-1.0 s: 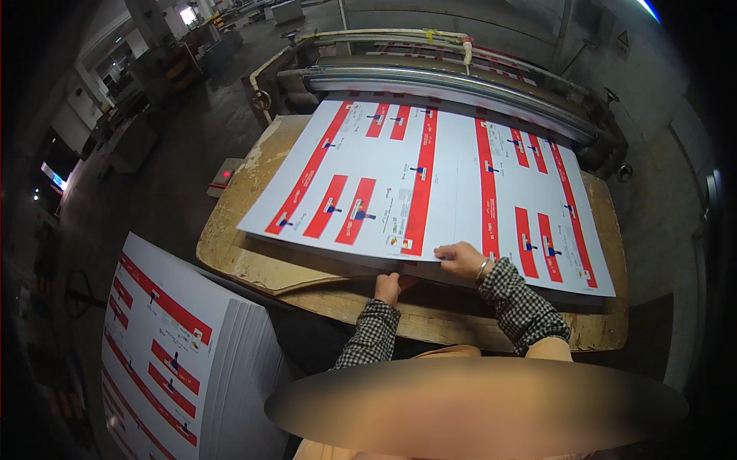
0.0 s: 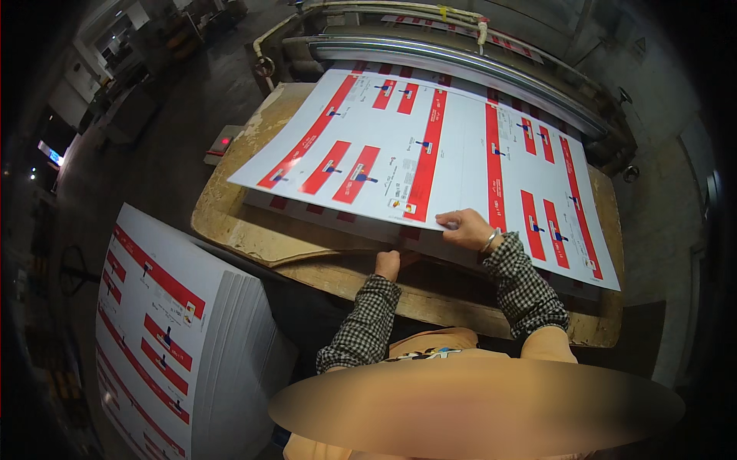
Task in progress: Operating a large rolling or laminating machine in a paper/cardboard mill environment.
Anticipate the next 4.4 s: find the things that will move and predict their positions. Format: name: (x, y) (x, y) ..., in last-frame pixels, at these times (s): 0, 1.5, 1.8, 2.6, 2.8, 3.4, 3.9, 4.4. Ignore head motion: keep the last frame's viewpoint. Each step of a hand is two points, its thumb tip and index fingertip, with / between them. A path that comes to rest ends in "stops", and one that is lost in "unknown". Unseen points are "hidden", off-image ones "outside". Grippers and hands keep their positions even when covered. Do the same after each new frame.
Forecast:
red and white printed sheet: hidden (467, 136) (473, 106) hidden hidden hidden hidden hidden
red and white printed sheet: hidden (436, 236) (459, 186) (466, 144) (466, 125) hidden hidden hidden
red and white printed sheet: hidden hidden hidden (432, 241) (432, 241) (468, 157) (474, 124) hidden
red and white printed sheet: hidden hidden hidden hidden hidden (382, 235) (382, 235) (461, 150)
left hand: (398, 251)/(403, 245) (408, 237)/(412, 241) (406, 240)/(409, 237) (403, 237)/(409, 241) (406, 239)/(411, 239) (404, 248)/(411, 243) (409, 238)/(415, 239) (398, 248)/(406, 244)
right hand: (448, 231)/(442, 220) (448, 218)/(450, 207) (432, 262)/(434, 230) (444, 223)/(446, 218) (433, 244)/(438, 213) (452, 241)/(447, 231) (437, 234)/(441, 212) (450, 228)/(445, 218)

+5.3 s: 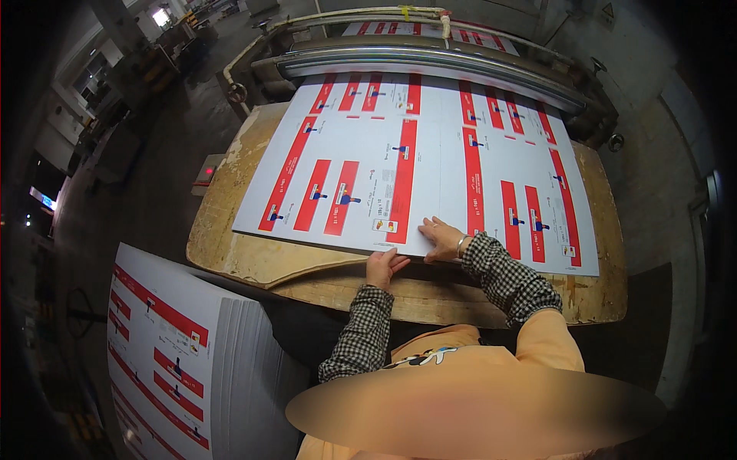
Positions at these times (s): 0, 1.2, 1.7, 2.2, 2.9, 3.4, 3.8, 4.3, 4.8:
red and white printed sheet: (439, 164) (437, 125) (434, 84) hidden hidden hidden hidden hidden hidden
red and white printed sheet: hidden (420, 223) (437, 152) (441, 136) (441, 81) hidden hidden hidden hidden
red and white printed sheet: hidden hidden (416, 237) (416, 237) (438, 151) (441, 130) (438, 98) hidden hidden
red and white printed sheet: hidden hidden hidden hidden (422, 237) (422, 237) (435, 171) (438, 155) (436, 111)
right hand: (426, 262)/(419, 224) (422, 217)/(428, 205) (433, 228)/(427, 221) (426, 218)/(430, 204) (426, 231)/(421, 223) (419, 214)/(427, 203) (425, 251)/(421, 232) (424, 245)/(421, 232) (420, 255)/(416, 228)

